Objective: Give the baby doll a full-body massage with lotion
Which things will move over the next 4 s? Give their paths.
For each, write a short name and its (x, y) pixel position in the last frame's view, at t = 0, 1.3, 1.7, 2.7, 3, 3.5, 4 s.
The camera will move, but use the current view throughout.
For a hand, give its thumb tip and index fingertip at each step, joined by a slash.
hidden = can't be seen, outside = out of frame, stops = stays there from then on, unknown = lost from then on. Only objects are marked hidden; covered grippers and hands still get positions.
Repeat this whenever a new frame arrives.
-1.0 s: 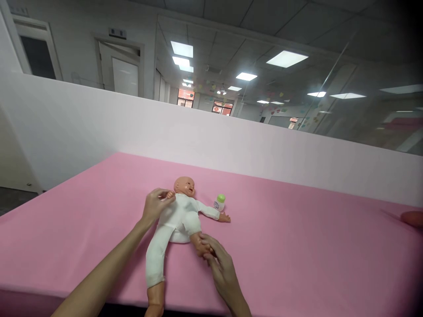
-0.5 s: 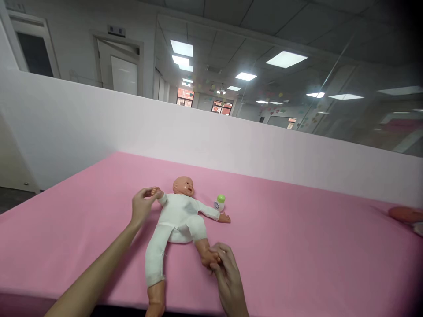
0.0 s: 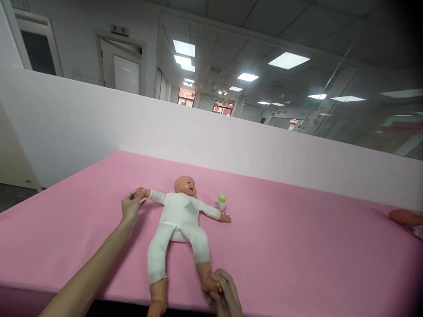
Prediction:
left hand: (146, 191)/(144, 192) (147, 190)/(145, 190) (179, 203)/(179, 204) (153, 189)/(150, 189) (177, 203)/(177, 202) (159, 195)/(156, 195) (150, 192)/(147, 193)

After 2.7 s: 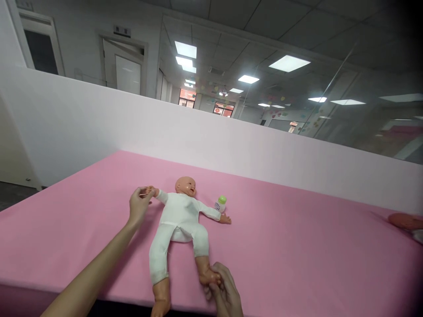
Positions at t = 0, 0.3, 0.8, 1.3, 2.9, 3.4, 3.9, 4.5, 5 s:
left hand: (155, 190)/(152, 190) (178, 204)/(179, 203) (160, 196)/(158, 196) (151, 193)/(148, 193) (181, 210)/(183, 208) (153, 196)/(151, 197) (149, 187)/(147, 188) (185, 199)/(183, 198) (144, 190)/(140, 191)
right hand: (215, 279)/(211, 270) (205, 252)/(201, 246) (207, 266)/(203, 257) unknown

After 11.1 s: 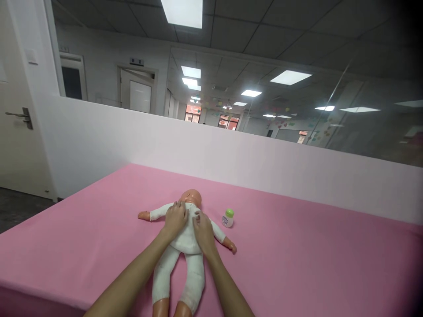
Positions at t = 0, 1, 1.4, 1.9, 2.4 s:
left hand: (186, 209)/(186, 205) (185, 210)/(184, 200) (186, 210)/(181, 199) (185, 211)/(188, 199) (187, 221)/(192, 214)

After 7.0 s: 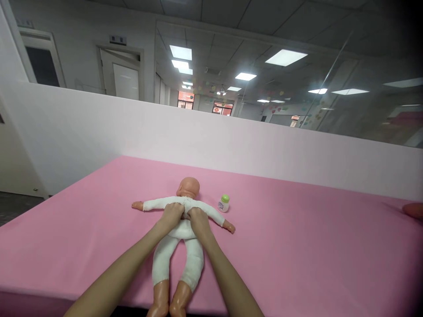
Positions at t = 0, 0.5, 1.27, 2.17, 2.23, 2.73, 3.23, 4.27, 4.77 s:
left hand: (184, 212)/(182, 218) (182, 217)/(179, 223) (184, 234)/(179, 235) (182, 199)/(183, 200) (183, 199)/(182, 201) (180, 199)/(179, 203) (178, 202)/(178, 206) (180, 207)/(180, 211) (180, 209)/(183, 213)

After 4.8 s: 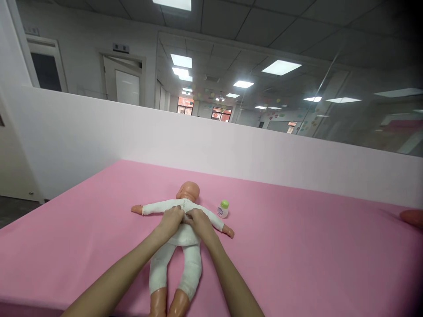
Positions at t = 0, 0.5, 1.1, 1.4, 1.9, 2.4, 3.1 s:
left hand: (180, 215)/(182, 219) (180, 219)/(179, 225) (180, 224)/(179, 231) (179, 228)/(176, 233) (175, 232)/(175, 239) (181, 207)/(183, 210) (179, 206)/(180, 211)
right hand: (188, 218)/(187, 224) (184, 219)/(182, 226) (186, 225)/(182, 233) unknown

